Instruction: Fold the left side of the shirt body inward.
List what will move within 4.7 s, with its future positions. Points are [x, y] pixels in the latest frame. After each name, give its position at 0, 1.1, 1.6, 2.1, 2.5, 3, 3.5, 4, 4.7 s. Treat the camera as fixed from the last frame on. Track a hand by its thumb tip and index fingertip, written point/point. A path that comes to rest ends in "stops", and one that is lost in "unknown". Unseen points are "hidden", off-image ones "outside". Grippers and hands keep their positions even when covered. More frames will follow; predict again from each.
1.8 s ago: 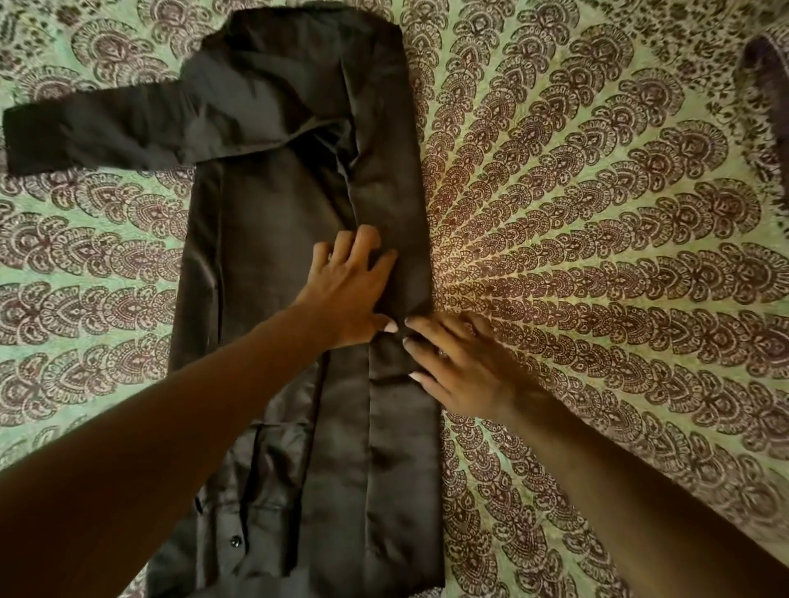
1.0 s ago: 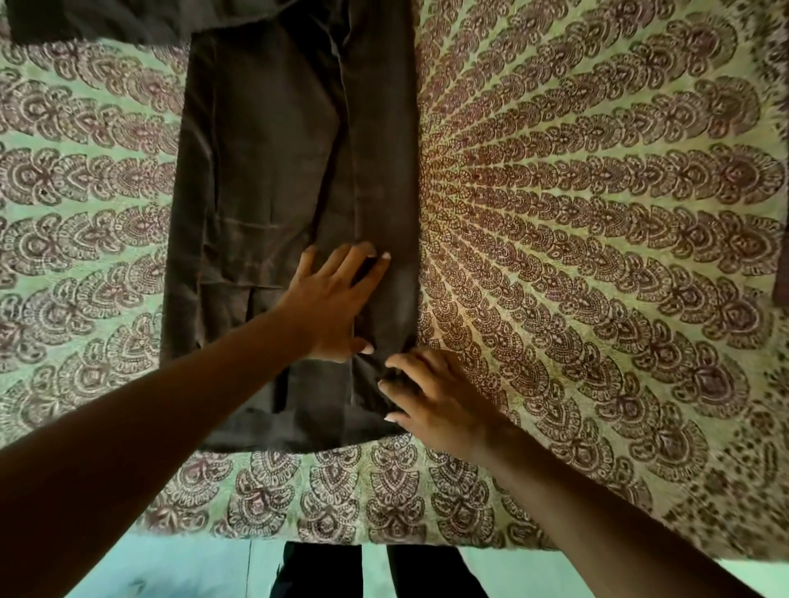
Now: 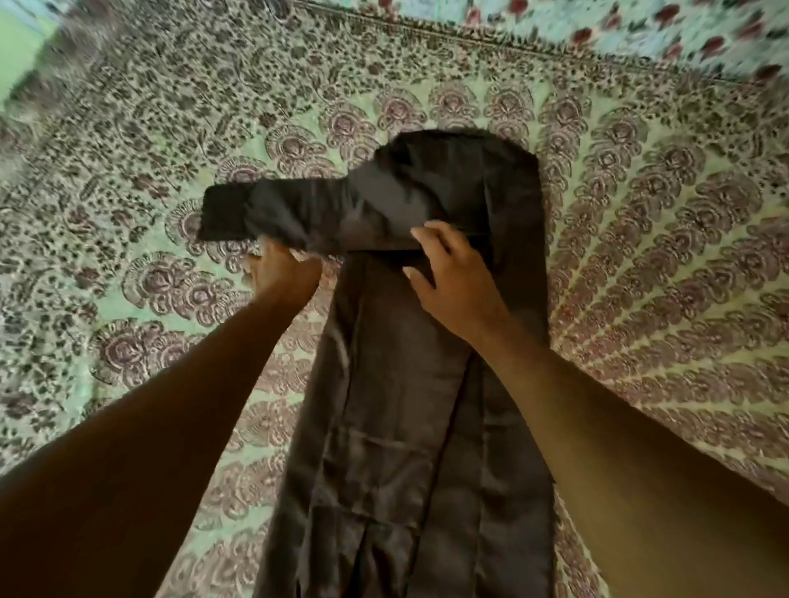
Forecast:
dark brown button-up shirt: [425, 364] [428, 363] [434, 388] [445, 411] [437, 394] [439, 352] [443, 337] [441, 337] [437, 332]
left hand: [315, 265]/[276, 243] [501, 328]/[522, 279] [471, 486]/[474, 472] [451, 525]/[451, 501] [440, 497]/[436, 489] [446, 256]/[454, 257] [460, 232]/[470, 235] [486, 236]/[483, 235] [469, 289]/[477, 247]
right hand: [410, 271]/[420, 235] [519, 238]/[481, 239] [540, 390]/[536, 372] [558, 386]/[553, 381] [528, 270]/[535, 262] [486, 249]/[481, 217] [515, 207]/[505, 212] [548, 200]/[531, 217] [538, 216]/[532, 219]

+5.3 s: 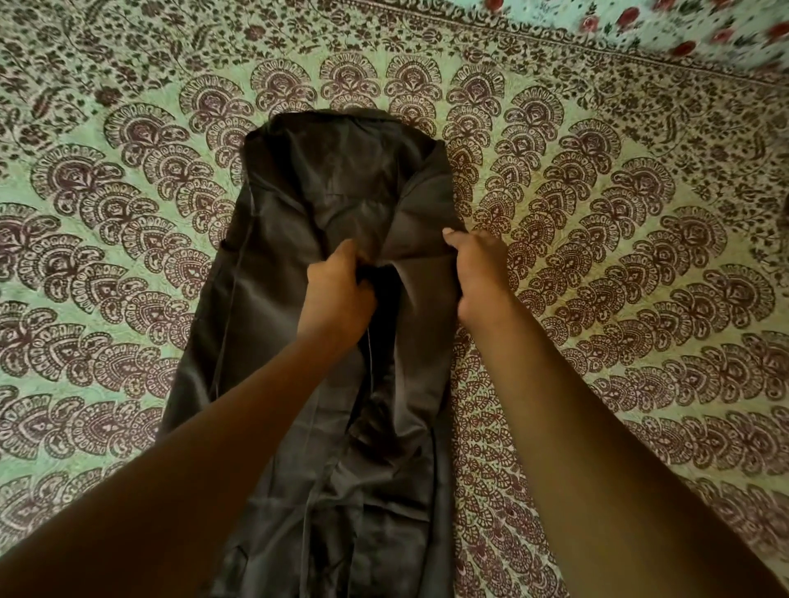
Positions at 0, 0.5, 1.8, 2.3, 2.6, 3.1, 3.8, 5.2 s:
dark brown button-up shirt: [327, 358] [332, 354] [329, 375] [328, 377] [327, 403] [326, 419] [321, 408] [329, 392]
left hand: [354, 276]/[365, 262] [355, 284]/[367, 263] [393, 386]/[408, 375] [353, 435]/[363, 451] [394, 594]/[391, 548] outside outside [378, 337]/[355, 310]
right hand: [444, 234]/[444, 238] [417, 191]/[429, 204] [436, 328]/[421, 325] [419, 444]/[417, 431] [461, 506]/[444, 474] outside/[428, 593] outside [423, 347]/[457, 324]

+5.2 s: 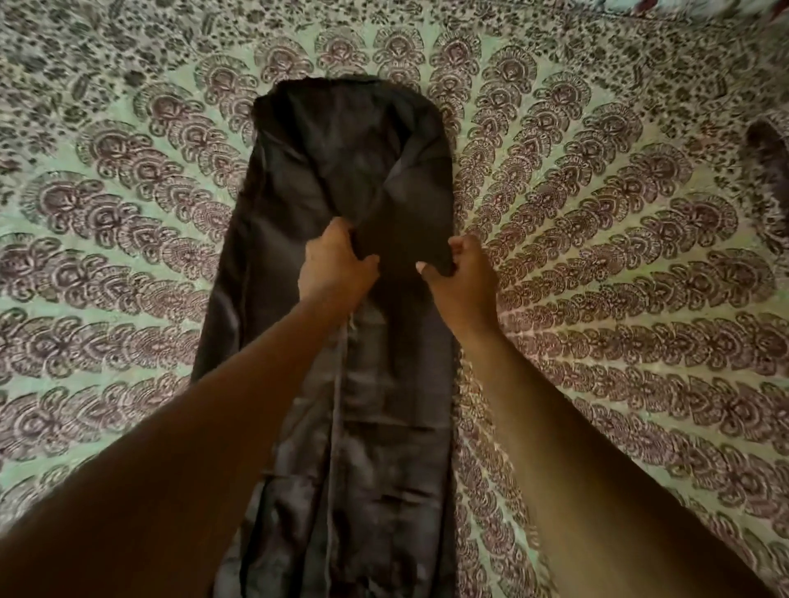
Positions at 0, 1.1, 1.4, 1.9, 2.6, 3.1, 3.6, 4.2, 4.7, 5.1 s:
dark brown button-up shirt: [339, 327] [344, 306] [342, 301] [342, 300] [340, 300] [342, 312] stops
left hand: [376, 257]/[356, 238] [355, 227]/[356, 216] [350, 237]/[352, 212] [349, 237]/[363, 223] [369, 240]/[369, 218] [377, 268]/[371, 244] [367, 374]/[377, 325] [351, 476]/[378, 411] outside/[268, 587] outside
right hand: [415, 264]/[444, 247] [400, 117]/[410, 145] [409, 123]/[408, 122] [418, 131]/[424, 133] [408, 208]/[426, 188] [414, 277]/[412, 256] [406, 397]/[406, 390] [376, 528]/[394, 497] outside/[360, 549] outside/[356, 557]

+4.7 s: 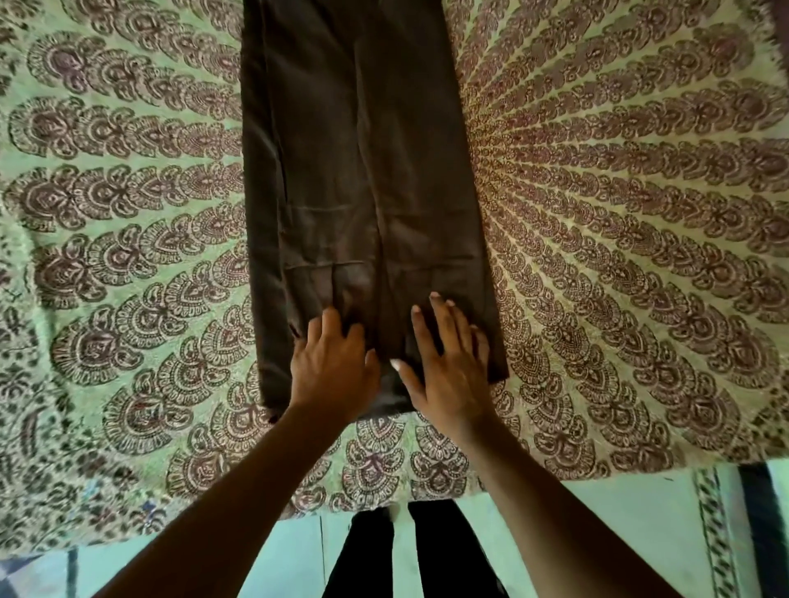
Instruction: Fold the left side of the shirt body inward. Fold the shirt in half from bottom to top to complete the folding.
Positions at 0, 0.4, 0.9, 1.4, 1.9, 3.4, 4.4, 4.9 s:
dark brown button-up shirt: [364, 148] [364, 148] [364, 148] [364, 148] [362, 173] [355, 101] [345, 64] [345, 64]
left hand: [374, 356]/[354, 347] [378, 352]/[360, 352] [257, 396]/[294, 339] [228, 387]/[305, 344] [257, 381]/[292, 356] [271, 98]/[263, 122] [325, 171]/[306, 112] [323, 180]/[298, 122]
right hand: [399, 357]/[421, 313] [416, 352]/[418, 320] [518, 358]/[476, 318] [517, 340]/[461, 332] [490, 356]/[457, 335] [450, 85]/[458, 94] [377, 168]/[378, 114] [393, 186]/[397, 124]

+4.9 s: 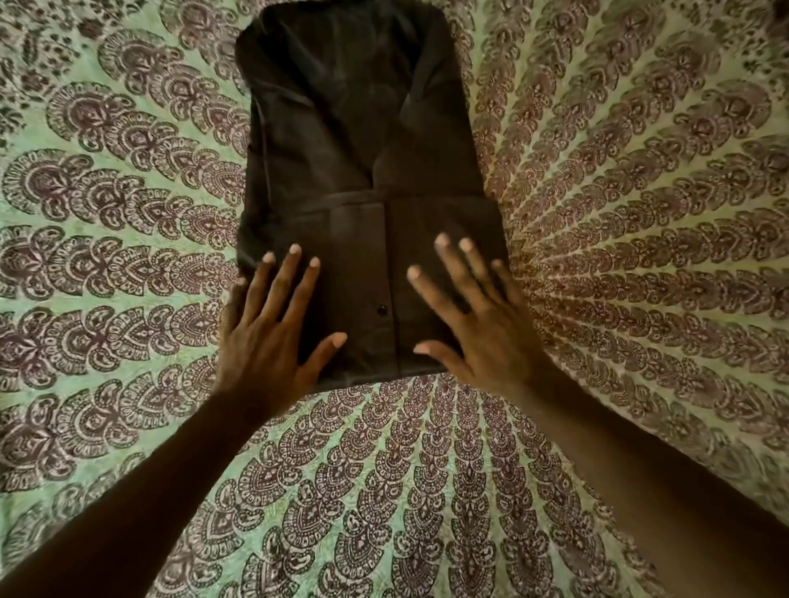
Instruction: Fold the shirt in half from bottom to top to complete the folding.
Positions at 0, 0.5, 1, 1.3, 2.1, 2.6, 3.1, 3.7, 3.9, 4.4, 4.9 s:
dark brown button-up shirt: [367, 203] [370, 202] [363, 104] [354, 74] [354, 68] [354, 68] [354, 68] [346, 36] [366, 21] outside [351, 76]
left hand: [337, 332]/[310, 263] [287, 419]/[283, 377] [206, 188]/[211, 183] [205, 29]/outside [331, 94]/[312, 38] [337, 68]/outside [335, 62]/[306, 8] [320, 32]/[316, 26] [349, 49]/[376, 36] [257, 78]/[292, 84] [120, 101]/[214, 119]
right hand: [419, 338]/[424, 267] [486, 377]/[475, 325] [521, 219]/[509, 169] [490, 40]/outside [333, 84]/[339, 32] [399, 46]/outside [404, 57]/[435, 13] outside/[337, 14] outside/[326, 16] outside outside

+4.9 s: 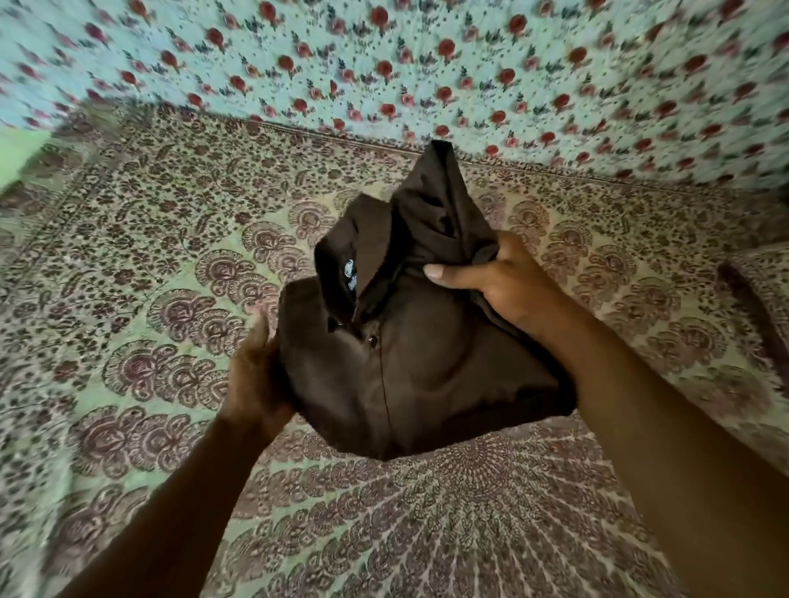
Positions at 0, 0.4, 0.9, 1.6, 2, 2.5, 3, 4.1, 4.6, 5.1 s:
dark brown button-up shirt: [417, 327] [297, 442] outside outside outside outside outside outside stops
left hand: [278, 311]/[320, 314] [171, 425]/[195, 423] outside outside outside outside outside outside outside outside
right hand: [432, 275]/[421, 240] [319, 384]/[319, 351] outside/[20, 516] outside outside outside/[19, 551] outside outside outside outside

